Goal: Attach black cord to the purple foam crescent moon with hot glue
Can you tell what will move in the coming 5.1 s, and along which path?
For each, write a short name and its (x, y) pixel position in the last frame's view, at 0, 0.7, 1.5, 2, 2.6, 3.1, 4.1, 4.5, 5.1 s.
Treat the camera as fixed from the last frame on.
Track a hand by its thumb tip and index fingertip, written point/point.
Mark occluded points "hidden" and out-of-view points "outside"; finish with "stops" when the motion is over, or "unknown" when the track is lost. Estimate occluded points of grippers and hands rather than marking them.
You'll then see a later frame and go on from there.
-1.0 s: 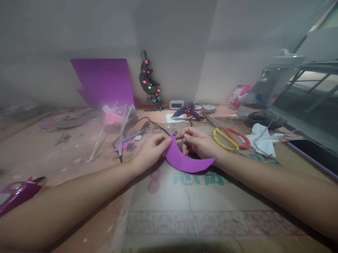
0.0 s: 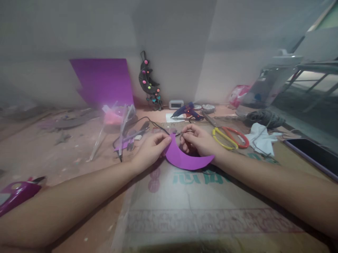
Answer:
right hand: (180, 133)/(184, 132) (179, 133)/(178, 133) (178, 134)/(179, 142) (176, 137)/(177, 140) (176, 139)/(180, 138) (177, 137)/(178, 142) (177, 136)/(180, 139) (176, 137)/(179, 141) (175, 140)/(177, 142)

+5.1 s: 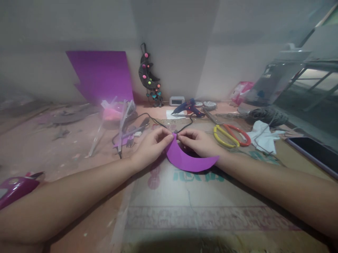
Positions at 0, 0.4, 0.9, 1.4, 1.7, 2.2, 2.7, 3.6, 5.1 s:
dark gray cord: (176, 133) (176, 132) (177, 133) (176, 134) (176, 134) (176, 133) (176, 136) (179, 133) (207, 145)
right hand: (176, 137)/(178, 139) (181, 131)/(180, 127) (178, 137)/(176, 131) (178, 134)/(180, 139) (176, 135)/(180, 140) (174, 140)/(178, 141) (173, 144)/(180, 148) (176, 140)/(181, 144) unknown

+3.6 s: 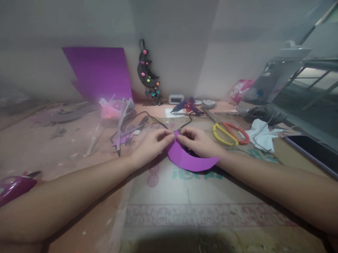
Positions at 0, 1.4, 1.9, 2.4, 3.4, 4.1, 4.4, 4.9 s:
purple foam crescent moon: (187, 162) (185, 155) (186, 156) (182, 156) (177, 164) (174, 160) (173, 151) (172, 147)
dark gray cord: (178, 131) (206, 143) (206, 143) (206, 143) (179, 141) (179, 139) (188, 142) (197, 205)
left hand: (174, 135)/(176, 139) (174, 137)/(171, 142) (174, 137)/(172, 141) (174, 136)/(174, 141) (174, 141)/(176, 138) (178, 138)/(173, 147) (171, 133)/(167, 141) (168, 130)/(164, 138)

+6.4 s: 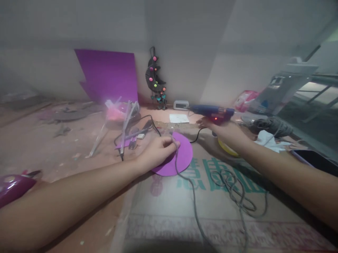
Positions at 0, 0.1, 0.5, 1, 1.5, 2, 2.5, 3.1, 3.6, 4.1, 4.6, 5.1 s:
dark gray cord: (224, 197) (224, 198) (227, 203) (226, 203) (226, 203) (227, 203) (227, 204) (227, 203) (227, 203) (228, 197) (229, 194) (231, 198)
blue hot glue gun: (212, 113) (215, 124) (208, 144) (207, 143) (206, 144) (206, 144) (206, 144) (206, 143) (207, 141) (208, 114) (190, 111) (193, 111)
right hand: (202, 120)/(200, 123) (205, 129)/(201, 132) (199, 149)/(200, 148) (197, 150)/(198, 151) (196, 149)/(198, 150) (196, 149)/(199, 150) (198, 148)/(201, 151) (197, 149)/(201, 151) (200, 146)/(203, 149) (202, 118)/(202, 120) (189, 116)/(193, 115) (205, 114)/(205, 116)

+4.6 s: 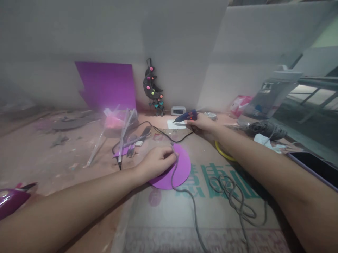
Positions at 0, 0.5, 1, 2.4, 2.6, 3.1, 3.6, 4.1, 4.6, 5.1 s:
purple foam crescent moon: (179, 174) (178, 166) (174, 153) (181, 183) (182, 183) (181, 184) (181, 186) (182, 186) (179, 178) (181, 178)
dark gray cord: (227, 201) (228, 204) (196, 215) (227, 194) (229, 195) (227, 195) (227, 197) (227, 196) (228, 197) (229, 198)
left hand: (177, 154)/(169, 163) (174, 147)/(167, 157) (167, 138)/(163, 146) (181, 166)/(172, 173) (182, 167)/(175, 175) (184, 160)/(179, 169) (184, 163)/(181, 172) (184, 163)/(180, 171) (182, 155)/(177, 162) (176, 150)/(178, 144)
right hand: (186, 121)/(190, 120) (200, 120)/(201, 122) (178, 171)/(184, 170) (185, 152)/(185, 155) (185, 152)/(186, 157) (185, 150)/(188, 155) (186, 149)/(188, 154) (187, 152)/(184, 148) (183, 156)/(186, 163) (185, 153)/(192, 163)

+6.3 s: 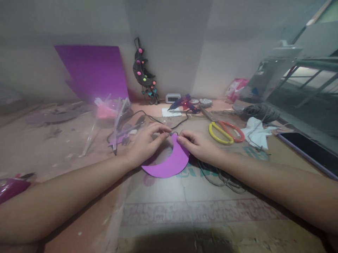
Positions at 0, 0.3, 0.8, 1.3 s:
purple foam crescent moon: (175, 164) (175, 163) (179, 156) (177, 146)
left hand: (168, 134)/(171, 133) (168, 131)/(170, 131) (175, 149)/(174, 151) (173, 139)/(169, 144)
right hand: (178, 138)/(184, 147) (179, 135)/(186, 145) (182, 127)/(184, 137) (183, 126)/(188, 137)

